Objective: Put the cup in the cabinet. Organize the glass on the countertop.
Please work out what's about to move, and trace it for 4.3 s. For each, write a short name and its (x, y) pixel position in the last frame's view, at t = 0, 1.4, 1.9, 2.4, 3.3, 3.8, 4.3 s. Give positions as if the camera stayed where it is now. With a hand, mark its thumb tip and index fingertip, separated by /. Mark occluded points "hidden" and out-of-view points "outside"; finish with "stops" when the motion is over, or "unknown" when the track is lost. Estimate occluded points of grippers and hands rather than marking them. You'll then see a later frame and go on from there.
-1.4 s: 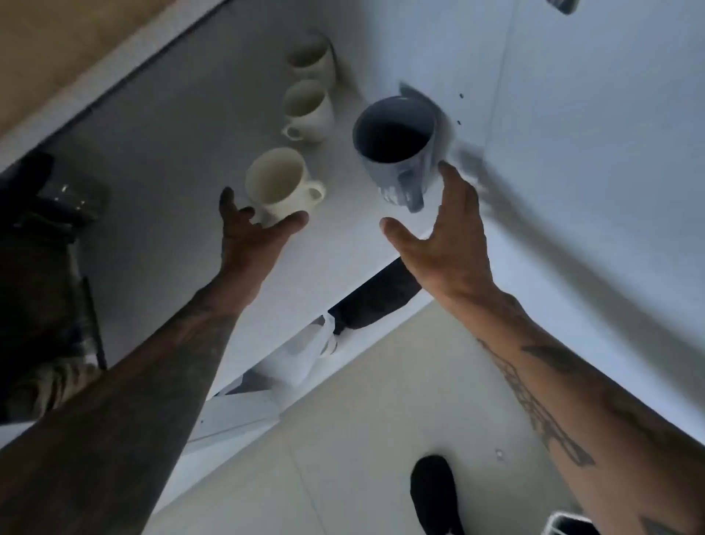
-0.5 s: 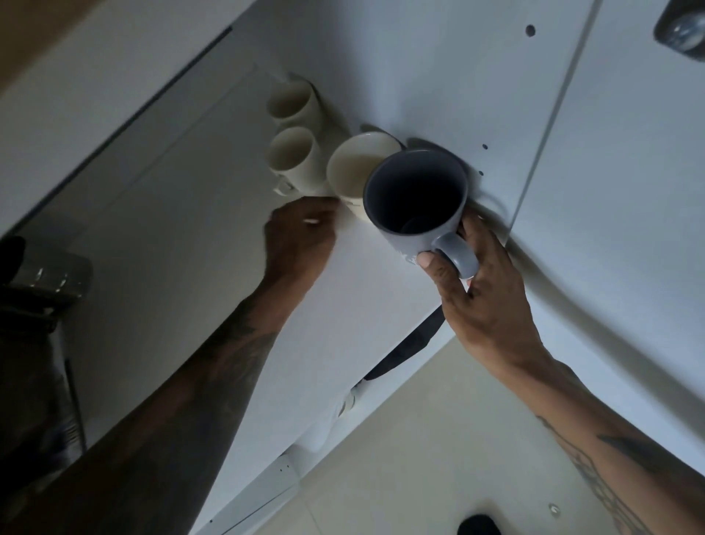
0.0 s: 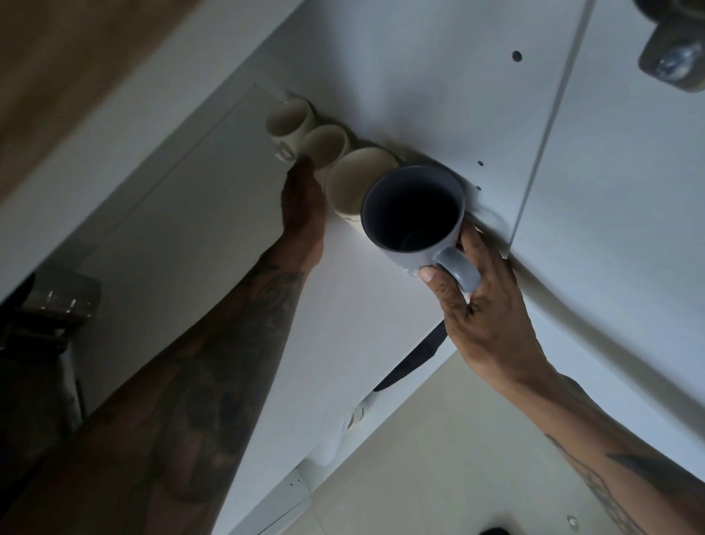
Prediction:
blue-gray mug: (415, 221) (429, 242) (429, 242) hidden hidden hidden hidden
left hand: (307, 160)/(314, 169) outside unknown

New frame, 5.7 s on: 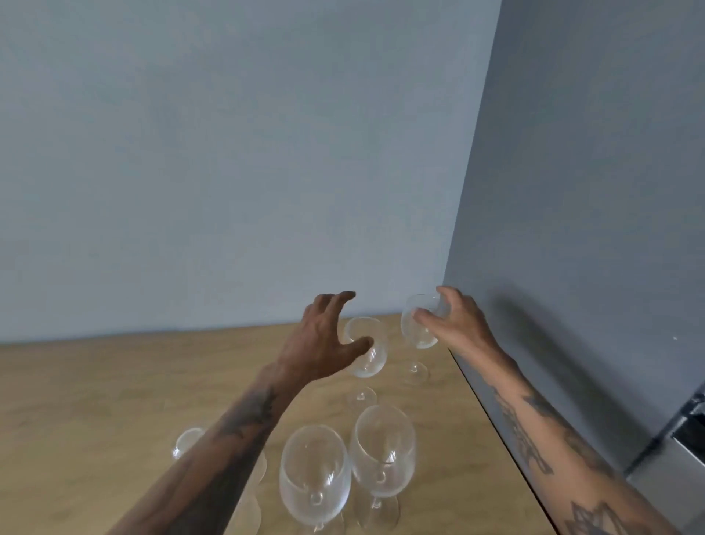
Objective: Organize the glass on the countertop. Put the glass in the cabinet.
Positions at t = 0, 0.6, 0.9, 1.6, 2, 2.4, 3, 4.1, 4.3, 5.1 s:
ribbed glass tumbler: (242, 515) (242, 515) (242, 515) (242, 515) (183, 515) outside outside outside outside hidden
ribbed glass tumbler: (233, 506) (233, 506) (233, 506) (233, 506) (233, 491) (224, 527) outside outside outside hidden
wine glass: (365, 353) (311, 379) (311, 394) stops
wine glass: (422, 328) (381, 367) (360, 386) stops
left hand: (373, 340)/(353, 293) (321, 372)/(307, 337) (319, 393)/(308, 354) (167, 500)/(152, 449) outside/(179, 496) outside/(166, 518) outside outside outside outside
right hand: (414, 308)/(437, 282) (354, 353)/(371, 330) (329, 381)/(353, 348) (173, 435)/(190, 384) (214, 527)/(226, 467) outside/(227, 480) outside outside/(311, 522) outside/(317, 520) outside

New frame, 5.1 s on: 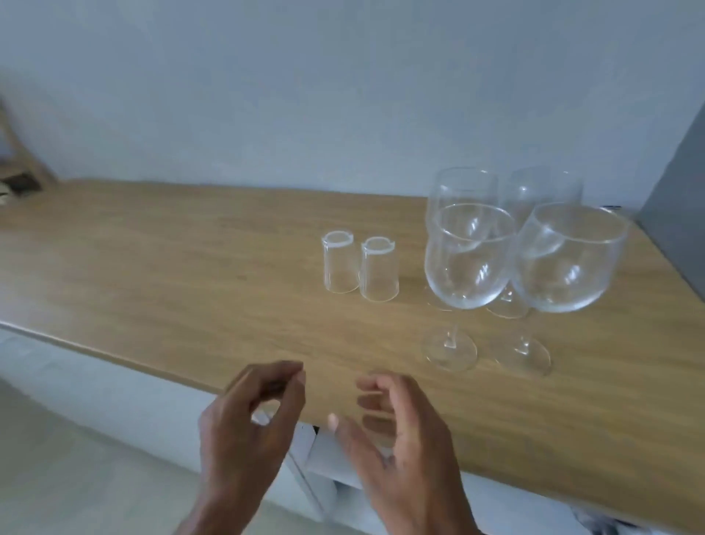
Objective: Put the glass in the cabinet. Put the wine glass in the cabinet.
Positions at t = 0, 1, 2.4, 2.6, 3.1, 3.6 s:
ribbed glass tumbler: (340, 261) (302, 292) (367, 423) (371, 421) (395, 455) (395, 455)
ribbed glass tumbler: (379, 268) (363, 295) (410, 430) (412, 429) (419, 465) (419, 465)
left hand: (305, 383)/(303, 376) (320, 311)/(290, 282) (381, 440)/(356, 417) (386, 441)/(360, 414) (363, 531)/(355, 493) (529, 277)/(429, 200)
right hand: (327, 426)/(350, 390) (337, 318)/(381, 285) (397, 447)/(424, 429) (397, 448)/(426, 424) outside/(478, 515) (604, 286)/(701, 207)

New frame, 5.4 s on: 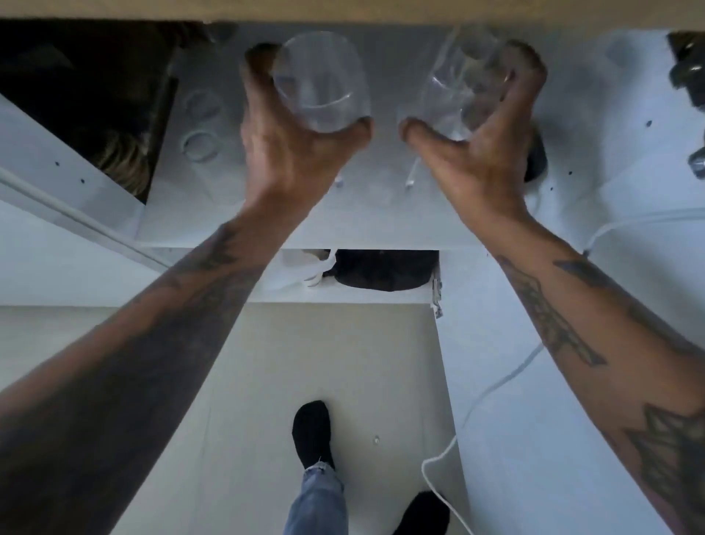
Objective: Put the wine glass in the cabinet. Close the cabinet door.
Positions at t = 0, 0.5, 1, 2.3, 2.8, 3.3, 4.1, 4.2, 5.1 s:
wine glass: (324, 99) hidden hidden hidden (346, 79) (346, 79) hidden hidden hidden
wine glass: (457, 99) hidden hidden hidden (422, 79) (422, 79) hidden hidden hidden
wine glass: outside outside outside hidden outside (295, 199) (337, 127) (340, 131) (331, 160)
wine glass: outside outside outside hidden outside (493, 173) (416, 132) (418, 136) (404, 156)

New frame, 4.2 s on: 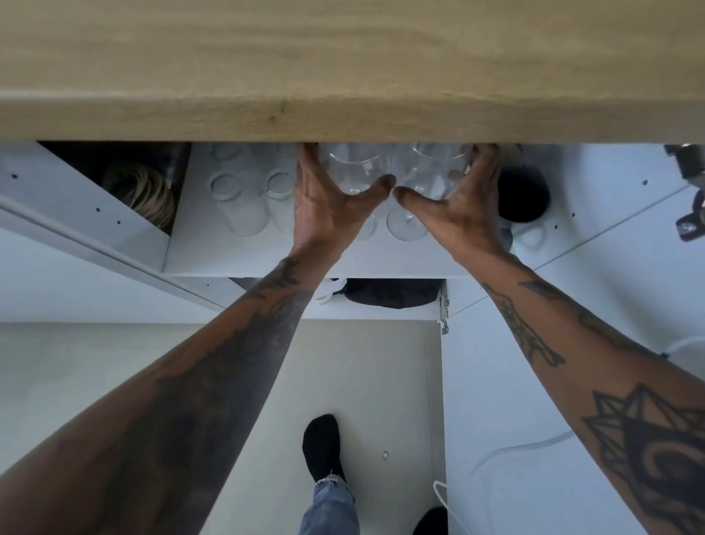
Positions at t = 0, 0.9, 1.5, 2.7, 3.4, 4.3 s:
wine glass: (356, 174) (349, 203) (349, 203) (349, 203) (349, 203) hidden
wine glass: (430, 179) (417, 201) (417, 201) (417, 201) (417, 201) hidden
white cabinet door: (540, 430) (540, 430) (540, 455) (406, 411) (386, 376) (326, 302)
left hand: (390, 179)/(318, 128) (324, 461)/(271, 387) unknown
right hand: (400, 191)/(468, 146) (615, 376)/(668, 266) outside (477, 522)/(616, 430) (395, 468)/(550, 376) (346, 304)/(430, 156)

